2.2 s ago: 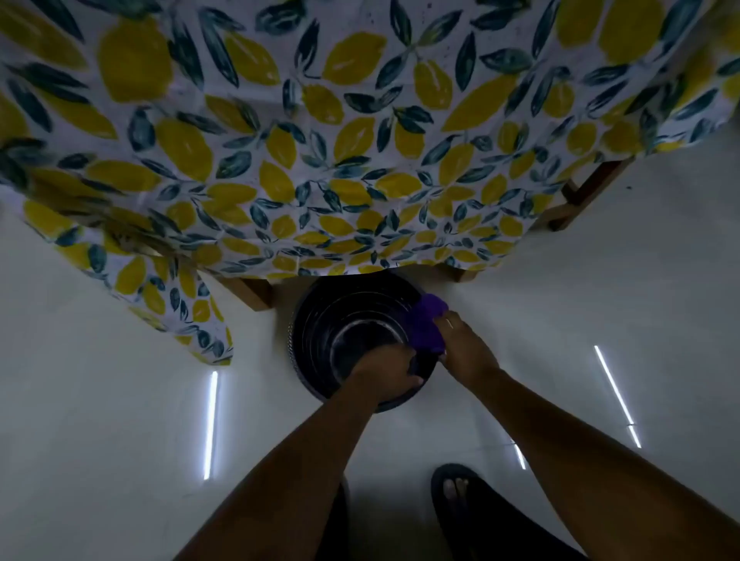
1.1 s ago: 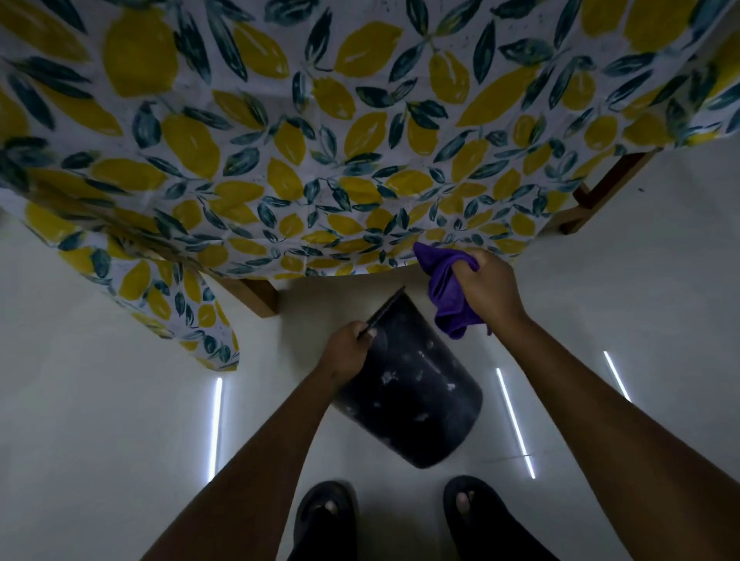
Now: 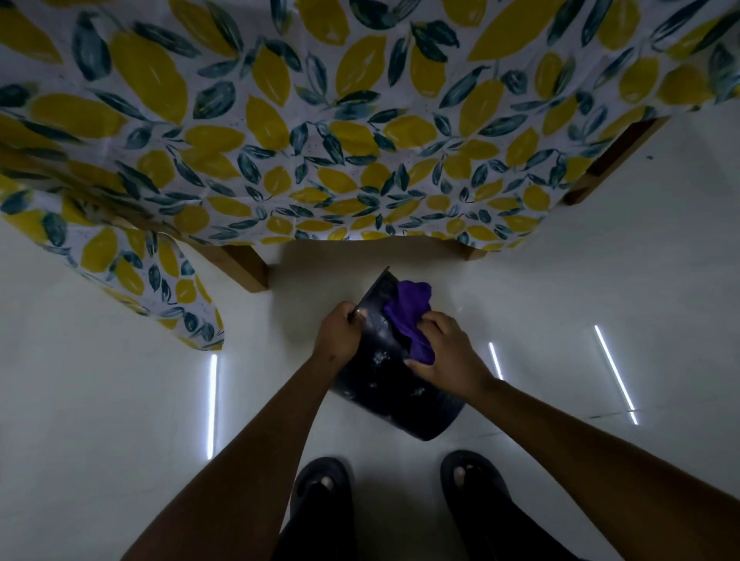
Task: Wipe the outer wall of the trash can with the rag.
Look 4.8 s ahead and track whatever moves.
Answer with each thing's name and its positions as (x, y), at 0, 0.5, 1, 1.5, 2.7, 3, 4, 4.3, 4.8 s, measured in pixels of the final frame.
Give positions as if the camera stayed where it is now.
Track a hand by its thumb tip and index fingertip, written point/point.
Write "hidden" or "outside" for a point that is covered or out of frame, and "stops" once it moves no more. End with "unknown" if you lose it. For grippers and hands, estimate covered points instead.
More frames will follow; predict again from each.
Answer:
black plastic trash can: (395, 361) (396, 361) (392, 365) (395, 361) (405, 353) (410, 354) (410, 346) (408, 343) (409, 351)
purple rag: (410, 316) (407, 310) (400, 317) (416, 313) (423, 310) (408, 309) (423, 325) (427, 308) (405, 301)
left hand: (362, 311)/(359, 321) (362, 325)/(356, 323) (355, 334)/(350, 330) (357, 331)/(356, 322) (377, 308)/(375, 305) (379, 303)/(381, 297) (373, 300)/(374, 295) (381, 316)/(373, 306) (377, 310)/(379, 305)
right hand: (409, 364)/(418, 332) (399, 340)/(406, 298) (394, 341)/(402, 303) (406, 325)/(415, 300) (415, 326)/(420, 300) (397, 335)/(398, 305) (405, 355)/(402, 321) (418, 315)/(429, 290) (396, 315)/(398, 287)

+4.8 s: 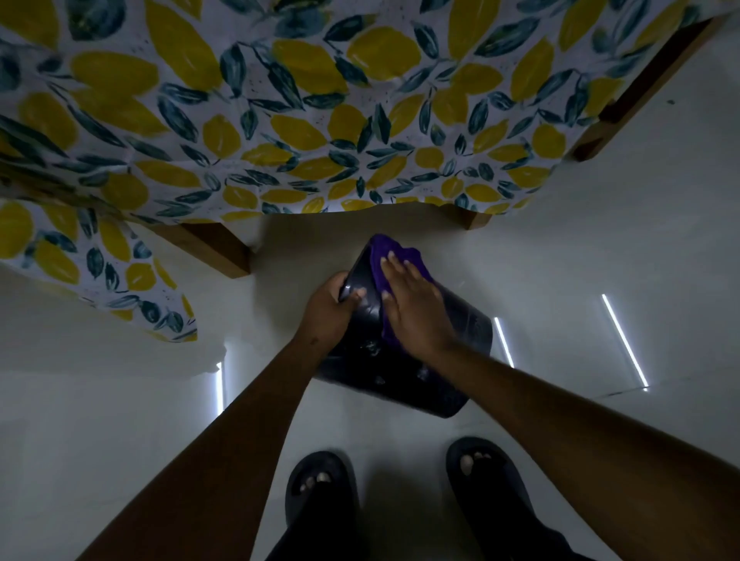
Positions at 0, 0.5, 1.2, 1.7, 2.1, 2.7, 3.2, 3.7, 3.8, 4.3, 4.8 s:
black plastic trash can: (402, 332) (404, 330) (406, 327) (411, 324) (409, 320) (410, 320) (400, 321) (396, 316) stops
purple rag: (395, 275) (408, 298) (414, 285) (401, 293) (410, 327) (405, 297) (422, 305) (400, 305) (388, 287) (395, 297) (402, 286)
left hand: (363, 287)/(365, 281) (364, 280)/(366, 276) (374, 274)/(367, 264) (365, 279)/(371, 269) (361, 277)/(371, 271) (368, 272)/(373, 267) (370, 257)/(372, 252) (351, 270)/(357, 266) (353, 269)/(360, 265) (354, 264)/(359, 253) (356, 260)/(361, 251)
right hand: (386, 292)/(387, 259) (390, 339)/(391, 293) (405, 318)/(409, 275) (403, 354)/(382, 310) (422, 386)/(392, 347) (408, 341)/(393, 296) (426, 352)/(412, 310) (402, 362)/(378, 322) (393, 336)/(373, 295) (401, 343)/(379, 304) (404, 321)/(390, 283)

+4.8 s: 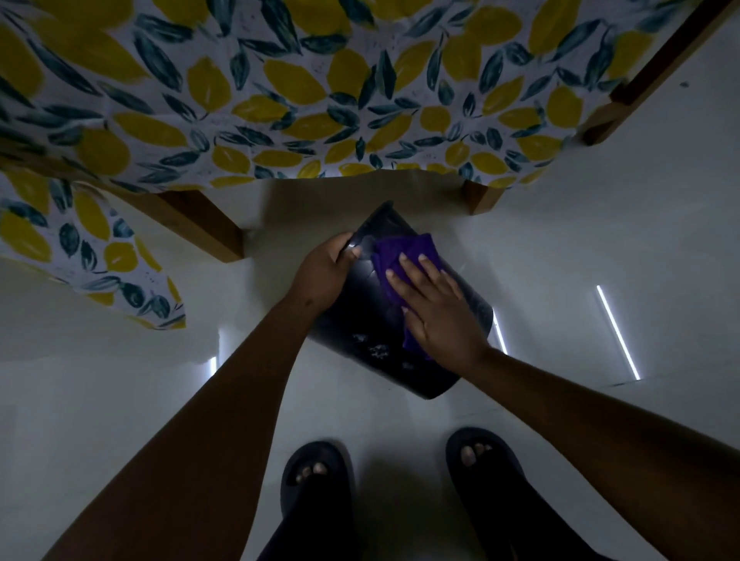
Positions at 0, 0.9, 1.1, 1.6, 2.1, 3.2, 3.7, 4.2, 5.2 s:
black plastic trash can: (400, 303) (412, 309) (415, 309) (415, 310) (420, 307) (410, 287) (406, 294) (398, 309) (421, 303)
purple rag: (406, 273) (427, 269) (427, 314) (415, 310) (417, 301) (418, 265) (397, 263) (427, 278) (445, 272)
left hand: (358, 245)/(363, 235) (388, 236)/(375, 251) (390, 238)/(378, 249) (385, 241)/(375, 246) (395, 235)/(384, 240) (363, 221)/(355, 241) (364, 228)/(356, 246) (386, 239)/(374, 244) (388, 245)/(376, 262)
right hand: (407, 310)/(393, 269) (424, 311)/(415, 267) (426, 374)/(399, 335) (415, 368)/(389, 332) (415, 357)/(393, 320) (417, 309)/(405, 264) (402, 308)/(379, 266) (425, 313)/(414, 272) (442, 304)/(438, 259)

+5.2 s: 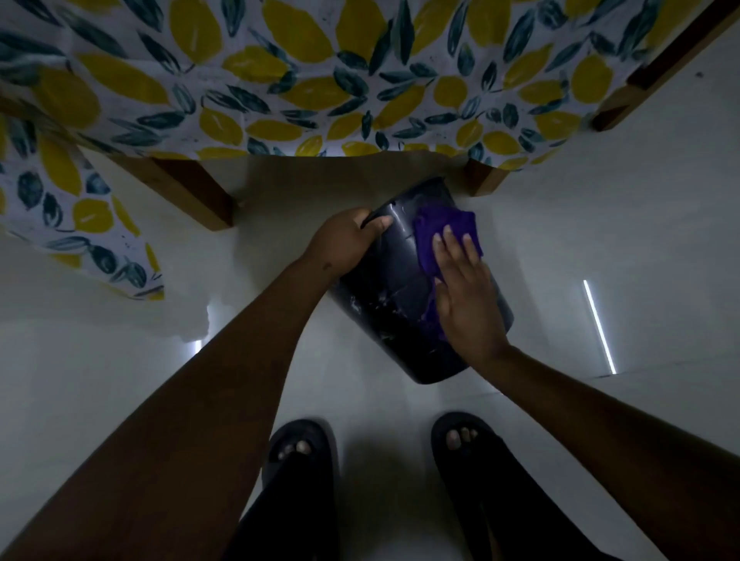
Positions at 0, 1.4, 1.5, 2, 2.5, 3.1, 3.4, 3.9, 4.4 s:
black plastic trash can: (419, 282) (414, 291) (415, 292) (415, 292) (426, 277) (438, 275) (435, 279) (428, 284) (423, 286)
purple rag: (446, 251) (434, 288) (423, 270) (420, 254) (471, 239) (470, 245) (439, 239) (444, 237) (434, 244)
left hand: (388, 219)/(374, 237) (383, 214)/(374, 234) (386, 212)/(377, 230) (384, 212)/(375, 232) (373, 237)/(365, 253) (388, 216)/(382, 237) stops
right hand: (440, 284)/(439, 237) (424, 345)/(409, 298) (413, 323)/(395, 278) (413, 293)/(407, 246) (467, 259)/(474, 224) (458, 280)/(465, 238) (428, 281)/(427, 232) (437, 266)/(439, 225) (426, 289)/(425, 241)

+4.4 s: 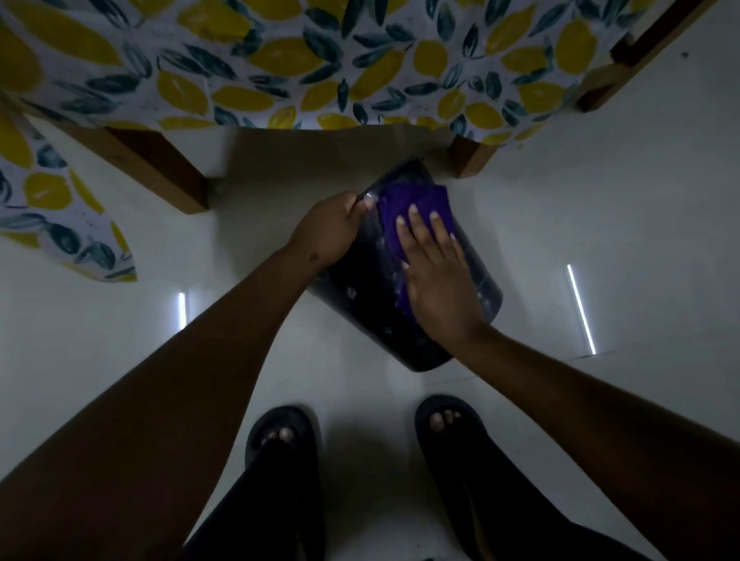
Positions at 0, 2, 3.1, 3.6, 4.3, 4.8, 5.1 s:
black plastic trash can: (405, 268) (371, 287) (408, 248) (407, 257) (398, 265) (401, 257) (403, 248)
purple rag: (415, 224) (417, 248) (437, 213) (421, 236) (413, 241) (411, 230) (417, 263)
left hand: (368, 197)/(357, 219) (353, 193)/(341, 214) (362, 183)/(363, 194) (367, 185)/(360, 212) (363, 198)/(358, 206) stops
right hand: (408, 271)/(407, 222) (406, 269)/(410, 230) (421, 246)/(429, 196) (407, 291)/(404, 233) (402, 296)/(396, 236) (398, 283)/(398, 223) (408, 322)/(387, 268)

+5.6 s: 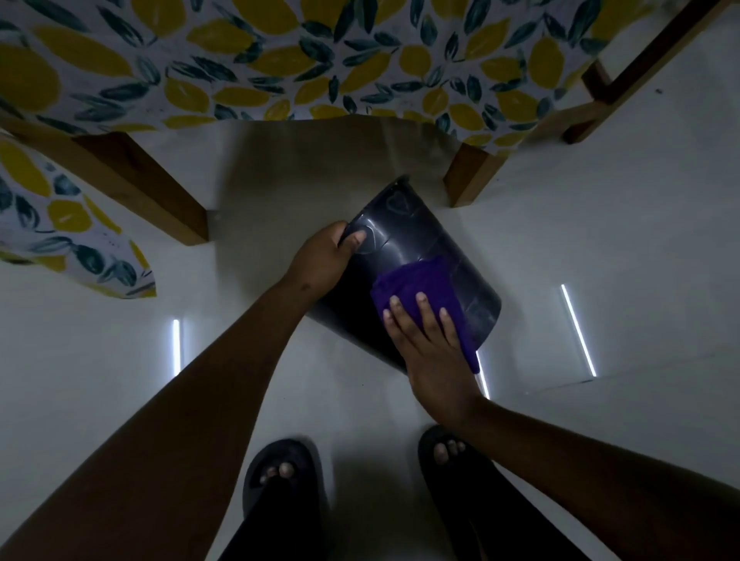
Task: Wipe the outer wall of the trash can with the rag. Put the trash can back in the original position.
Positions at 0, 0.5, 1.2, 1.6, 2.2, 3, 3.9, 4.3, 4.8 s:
black plastic trash can: (405, 280) (408, 276) (406, 272) (405, 275) (409, 273) (403, 299) (363, 283) (360, 288) (354, 299)
purple rag: (419, 300) (413, 299) (399, 306) (428, 242) (408, 278) (451, 292) (445, 221) (445, 263) (440, 277)
left hand: (361, 232)/(359, 238) (365, 230)/(363, 232) (365, 227)/(362, 226) (366, 228)/(363, 224) (357, 238)/(357, 233) (364, 280)/(372, 264) (329, 373)/(366, 360) (326, 382)/(353, 368) (255, 304)/(236, 268)
right hand: (418, 359)/(391, 308) (415, 357)/(382, 316) (414, 358)/(371, 331) (422, 267)/(413, 222) (397, 337)/(375, 291) (438, 234)/(449, 240) (449, 240)/(447, 223) (447, 269)/(484, 249) (439, 297)/(461, 286)

